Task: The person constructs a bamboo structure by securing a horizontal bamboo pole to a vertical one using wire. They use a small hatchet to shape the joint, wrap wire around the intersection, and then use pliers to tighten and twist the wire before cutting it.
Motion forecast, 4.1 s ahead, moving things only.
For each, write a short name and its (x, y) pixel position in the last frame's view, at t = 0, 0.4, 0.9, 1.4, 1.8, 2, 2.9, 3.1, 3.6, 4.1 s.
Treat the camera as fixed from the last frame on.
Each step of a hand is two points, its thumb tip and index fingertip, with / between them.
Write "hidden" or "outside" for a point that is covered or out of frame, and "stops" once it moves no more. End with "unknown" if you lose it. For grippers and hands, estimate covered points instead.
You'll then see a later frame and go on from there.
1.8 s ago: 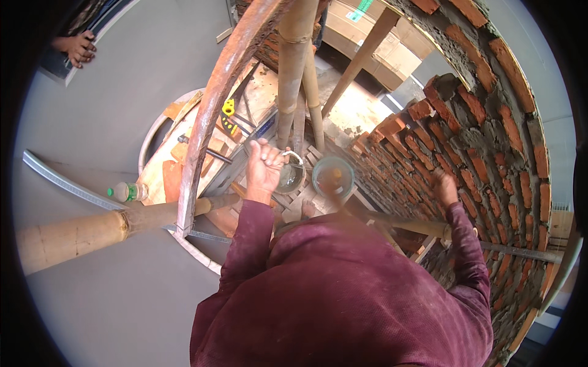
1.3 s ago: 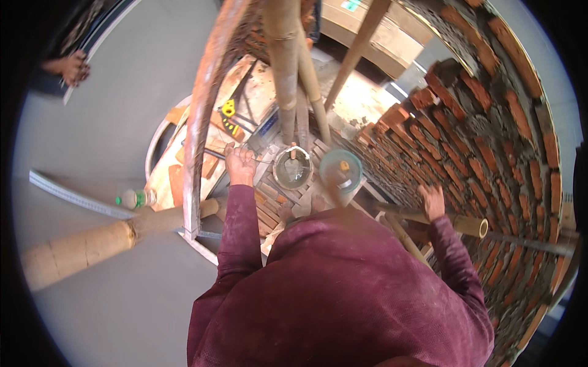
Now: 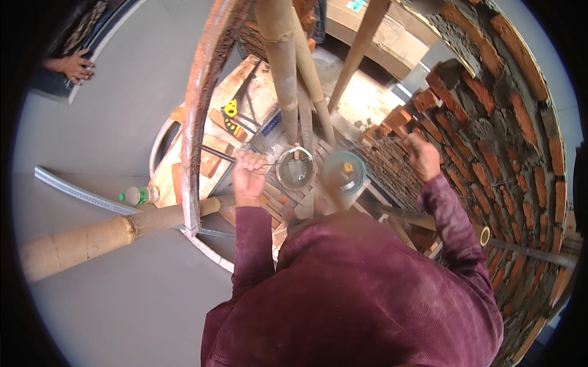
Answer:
bundle of thin tie wire: (285, 161) (241, 159) (321, 162) (281, 150) (268, 155) (270, 156) (290, 155) (280, 165) (292, 167) (283, 157)
left hand: (233, 150)/(241, 154) (215, 141)/(217, 148) (261, 143)/(288, 134) (233, 121)/(244, 128) (215, 118)/(220, 127) (216, 134)/(224, 130) (249, 139)/(253, 142) (236, 141)/(241, 145) (238, 146)/(242, 155) (230, 138)/(236, 143)
right hand: (409, 143)/(407, 144) (407, 162)/(407, 159) (357, 190)/(359, 193) (357, 196)/(355, 199) (362, 204)/(360, 207) (371, 179)/(369, 190) (380, 167)/(375, 165) (376, 198)/(371, 204) (399, 144)/(394, 140) (404, 154)/(404, 147)

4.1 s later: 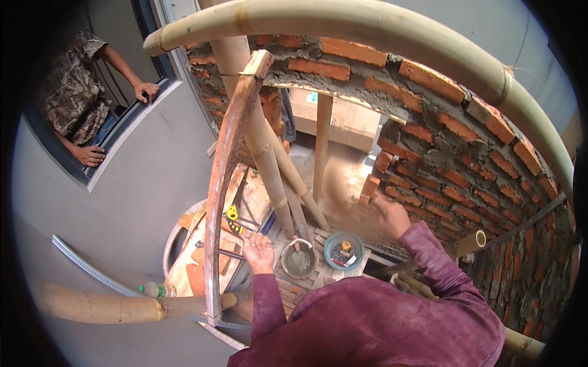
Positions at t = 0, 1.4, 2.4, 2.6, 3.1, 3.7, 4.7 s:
bundle of thin tie wire: (285, 240) (280, 250) (271, 249) (272, 246) (276, 242) (278, 229) (300, 245)
loose wire strands: hidden hidden (264, 235) (263, 232) (258, 215) (255, 206) (255, 206)
left hand: (240, 233)/(245, 236) (226, 249)/(233, 253) (269, 255)/(267, 253) (273, 254)/(270, 252) (274, 242)/(275, 244) (275, 233)/(275, 234) (272, 246)/(280, 238)
right hand: (377, 210)/(375, 205) (386, 238)/(388, 239) (275, 244)/(276, 244) (275, 246)/(276, 246) (277, 237)/(277, 239) (283, 217)/(283, 220) (319, 245)/(315, 243)

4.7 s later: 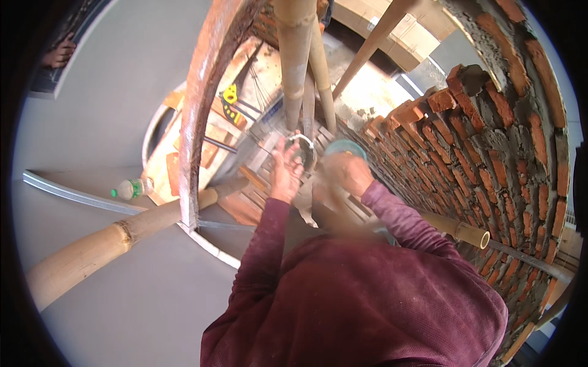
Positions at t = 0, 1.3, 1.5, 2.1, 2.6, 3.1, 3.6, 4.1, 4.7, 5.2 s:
bundle of thin tie wire: (308, 158) (325, 166) (324, 169) (299, 157) (313, 165) (337, 125) (322, 142) (342, 151) (341, 173) (340, 144)
left hand: (272, 149)/(284, 138) (288, 128)/(296, 127) (289, 130)/(298, 132) (236, 125)/(246, 129) (219, 98)/(223, 111) (232, 100)/(239, 114) (244, 121)/(239, 133) (202, 107)/(202, 118) (211, 94)/(213, 97) (260, 108)/(272, 113)
right hand: (333, 167)/(328, 162) (377, 206)/(378, 205) (373, 209)/(371, 207) (427, 209)/(426, 203) (407, 233)/(397, 231) (435, 152)/(437, 151) (455, 150)/(453, 149) (430, 170)/(430, 172) (402, 231)/(397, 232) (420, 183)/(417, 181)

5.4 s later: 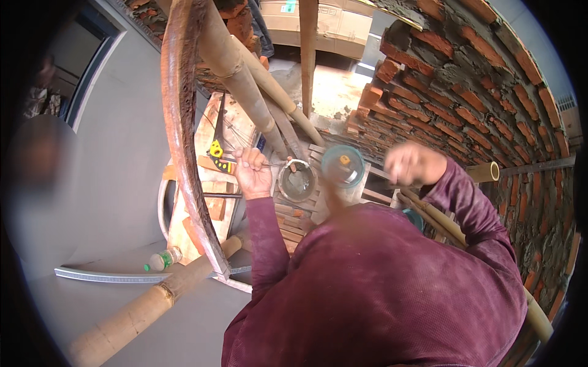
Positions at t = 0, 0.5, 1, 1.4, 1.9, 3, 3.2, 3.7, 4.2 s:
bundle of thin tie wire: (289, 165) (319, 166) (304, 184) (299, 167) (294, 163) (310, 168) (283, 190) (297, 181) (282, 180)
left hand: (234, 150)/(238, 157) (248, 168)/(258, 158) (242, 168)/(253, 173) (231, 178)/(248, 182) (218, 181)/(231, 173) (234, 184)/(241, 177) (227, 186)/(234, 183) (242, 187)/(251, 183) (226, 192)/(232, 187)
right hand: (393, 166)/(390, 169) (365, 172)/(363, 168) (351, 186)/(352, 187) (354, 158)/(351, 155) (359, 152)/(359, 151) (368, 151)/(367, 148) (365, 182)/(363, 188) (355, 179)/(351, 178) (339, 155)/(338, 157)

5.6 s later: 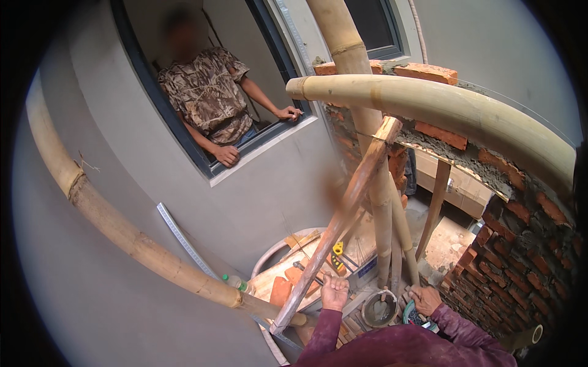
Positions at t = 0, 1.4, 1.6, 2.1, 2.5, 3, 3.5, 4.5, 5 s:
bundle of thin tie wire: (372, 290) (362, 315) (371, 315) (427, 323) (407, 309) (429, 283) (424, 267) (432, 149) (340, 46)
left hand: (324, 274)/(330, 273) (322, 299)/(331, 297) (324, 301)/(331, 298) (405, 318)/(411, 322) (404, 303)/(408, 305) (421, 263)/(424, 268) (422, 237)/(420, 246) (296, 41)/(300, 51) (344, 40)/(342, 51)
right hand: (410, 300)/(410, 298) (443, 339)/(442, 341) (460, 308)/(460, 315) (442, 319)/(435, 320) (414, 314)/(408, 308) (440, 304)/(431, 302) (436, 293)/(423, 289) (420, 113)/(421, 119) (409, 96)/(409, 98)

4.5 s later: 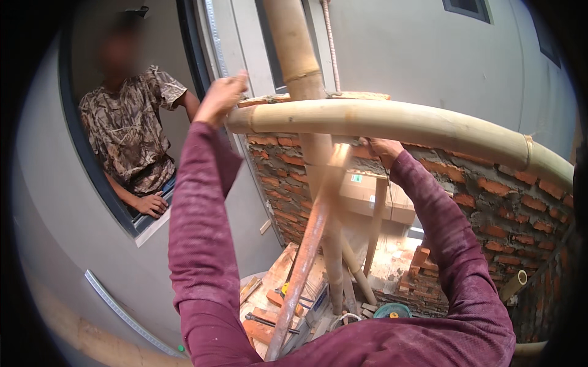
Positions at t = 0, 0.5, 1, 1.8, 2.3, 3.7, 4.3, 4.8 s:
bundle of thin tie wire: (384, 170) (282, 77) (292, 91) (303, 162) (289, 155) (269, 162) (296, 123) (282, 118)
left hand: (245, 68)/(243, 82) (291, 70)/(285, 82) (280, 82)/(284, 82) (287, 114)/(288, 99) (309, 145)/(290, 105) (291, 139)/(300, 129) (282, 126)/(287, 121) (266, 89)/(263, 84)
right hand: (363, 139)/(365, 144) (350, 124)/(349, 126) (357, 143)/(357, 133) (298, 172)/(294, 166) (276, 174)/(273, 188) (276, 208)/(270, 222) (307, 139)/(303, 150) (304, 151)/(310, 151)

